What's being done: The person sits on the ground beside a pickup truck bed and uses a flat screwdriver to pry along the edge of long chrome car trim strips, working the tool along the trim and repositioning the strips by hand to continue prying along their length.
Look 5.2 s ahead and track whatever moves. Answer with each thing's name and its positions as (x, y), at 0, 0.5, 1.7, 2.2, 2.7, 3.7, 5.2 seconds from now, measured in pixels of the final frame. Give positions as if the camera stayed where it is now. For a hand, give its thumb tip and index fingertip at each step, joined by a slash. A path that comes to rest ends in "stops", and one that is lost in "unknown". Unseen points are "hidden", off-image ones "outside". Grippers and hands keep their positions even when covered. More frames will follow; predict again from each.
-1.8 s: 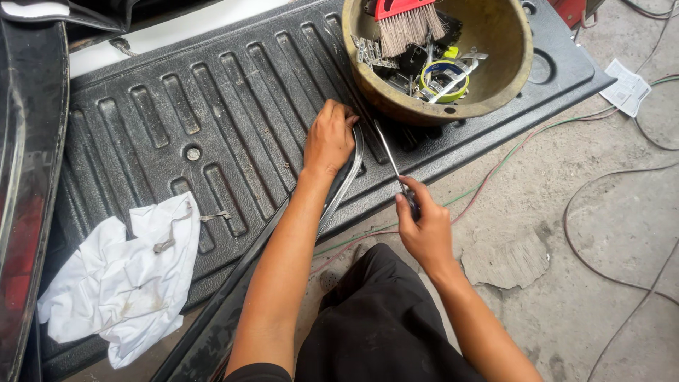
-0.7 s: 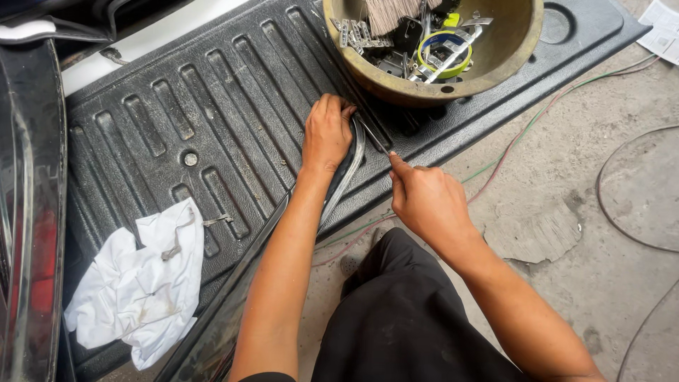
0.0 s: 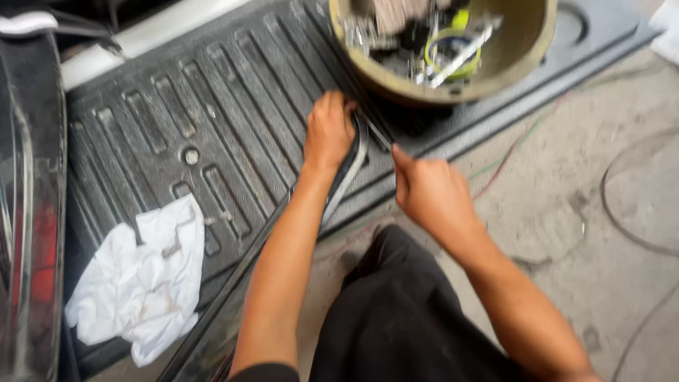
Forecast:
flat screwdriver with dark handle: (385, 143) (384, 142) (387, 148) (387, 145) (386, 146) (390, 146) (405, 148)
long black and chrome trim strip: (244, 284) (243, 282) (249, 264) (248, 264) (254, 264) (251, 267) (251, 276)
right hand: (401, 176)/(395, 154) (397, 173)/(393, 151) (395, 171)/(389, 145) (393, 171)/(389, 146) (395, 172)/(390, 145) (400, 164)/(394, 145) (417, 167)/(404, 148)

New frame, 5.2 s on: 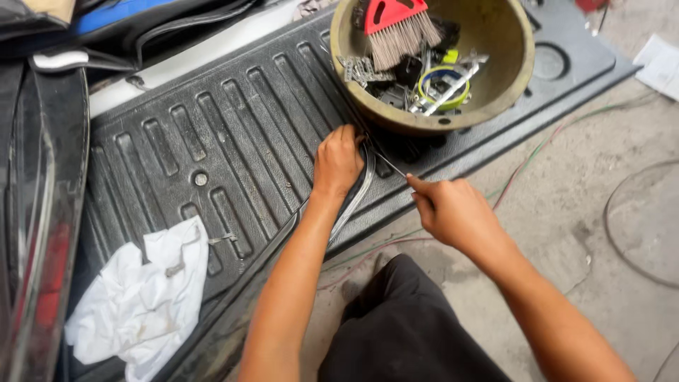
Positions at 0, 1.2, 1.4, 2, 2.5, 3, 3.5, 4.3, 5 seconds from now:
flat screwdriver with dark handle: (402, 173) (399, 170) (398, 173) (394, 180) (385, 207) (397, 198) (390, 179) (391, 176) (400, 164)
long black and chrome trim strip: (253, 295) (249, 292) (249, 283) (250, 284) (245, 288) (245, 288) (258, 271) (259, 277) (250, 290)
right hand: (414, 192)/(402, 173) (413, 192)/(402, 173) (410, 194)/(400, 174) (401, 207)/(403, 187) (389, 234)/(391, 215) (397, 223)/(402, 201) (398, 201)/(398, 184) (401, 202)/(400, 185) (422, 189)/(412, 170)

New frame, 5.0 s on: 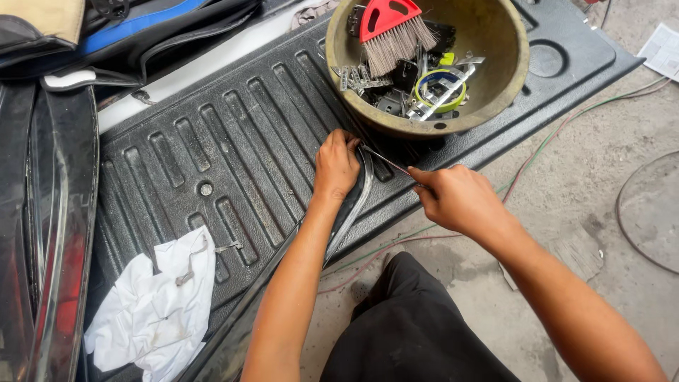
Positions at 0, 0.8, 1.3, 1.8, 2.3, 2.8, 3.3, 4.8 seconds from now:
flat screwdriver with dark handle: (400, 168) (395, 166) (399, 174) (401, 171) (402, 173) (399, 171) (397, 170) (403, 182)
long black and chrome trim strip: (257, 295) (248, 311) (250, 318) (250, 326) (243, 332) (239, 345) (234, 340) (246, 321)

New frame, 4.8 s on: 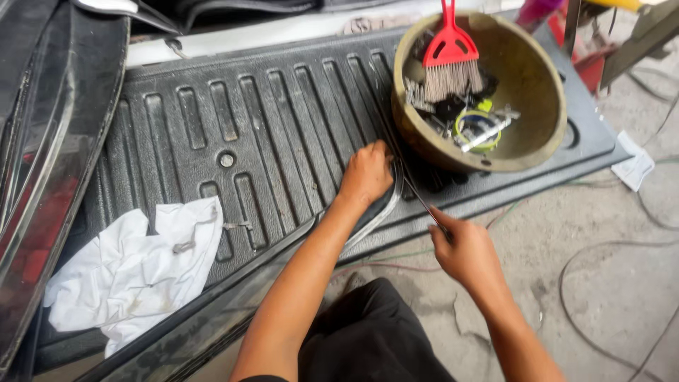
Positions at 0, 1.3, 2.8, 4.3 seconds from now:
flat screwdriver with dark handle: (425, 206) (392, 185) (367, 170) (366, 169)
long black and chrome trim strip: (228, 308) (356, 205) (308, 284) (308, 287)
left hand: (385, 157)/(382, 155) (381, 141)/(370, 138) (330, 159)/(319, 145) (269, 331)/(265, 333)
right hand: (437, 222)/(437, 203) (373, 207)/(400, 202) (353, 197)/(387, 199) (353, 195)/(381, 190)

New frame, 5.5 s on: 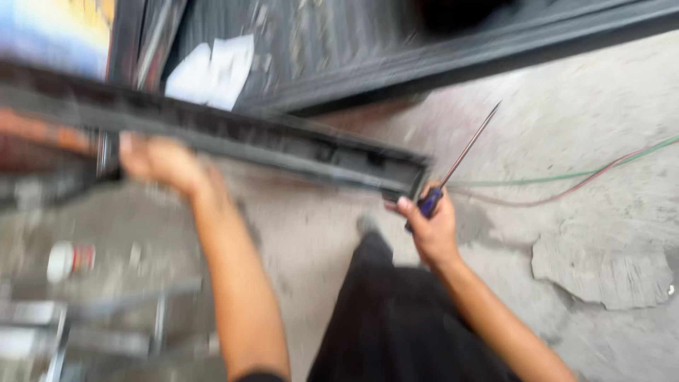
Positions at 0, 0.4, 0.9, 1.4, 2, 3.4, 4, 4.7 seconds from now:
flat screwdriver with dark handle: (454, 168) (462, 114) (424, 50) (389, 43) (399, 132) (390, 118) (398, 97) (397, 93)
long black and chrome trim strip: (202, 129) (212, 117) (200, 109) (213, 102) (222, 91) (234, 95) (236, 97) (242, 98)
left hand: (127, 141)/(139, 128) (192, 142)/(205, 142) (204, 130)/(214, 134) (246, 97)/(240, 91) (356, 68)/(341, 49) (339, 70)/(343, 45) stops
right hand: (402, 197)/(414, 190) (415, 136)/(428, 140) (396, 88)/(404, 92) (373, 79)/(385, 79) (397, 155)/(409, 133) (400, 137)/(396, 117) (404, 120)/(404, 99) (406, 116)/(403, 96)

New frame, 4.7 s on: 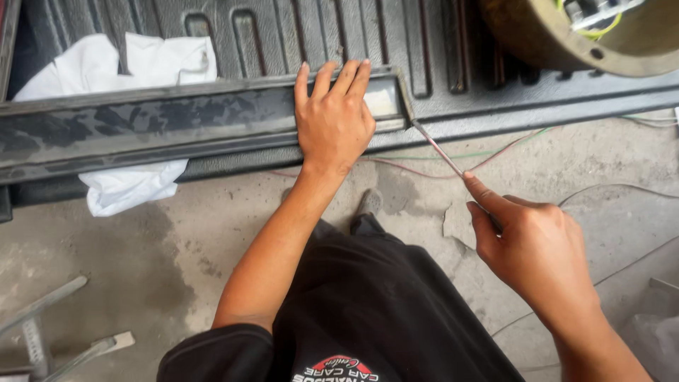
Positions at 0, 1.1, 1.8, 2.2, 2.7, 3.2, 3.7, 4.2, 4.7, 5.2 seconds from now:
flat screwdriver with dark handle: (457, 171) (476, 165) (453, 177) (468, 180) (443, 181) (418, 156) (414, 183) (447, 206) (465, 205) (448, 173)
long black and chrome trim strip: (191, 124) (181, 122) (173, 120) (183, 118) (268, 118) (280, 109) (292, 100) (304, 92) (182, 119) (181, 124)
left hand: (358, 98)/(365, 60) (368, 95)/(371, 59) (362, 89)/(366, 55) (366, 90)/(367, 54) (364, 98)/(371, 68) (389, 106)/(401, 89) (381, 105)/(386, 95) (393, 110)/(381, 106) (405, 109)/(398, 102) (411, 111)/(400, 107)
right hand: (474, 210)/(465, 176) (497, 203)/(490, 168) (452, 203)/(461, 178) (477, 213)/(480, 184) (440, 211)/(448, 184) (416, 194)/(418, 176) (406, 208)/(409, 193) (442, 243)/(450, 219) (468, 237)/(472, 209) (458, 207)/(456, 183)

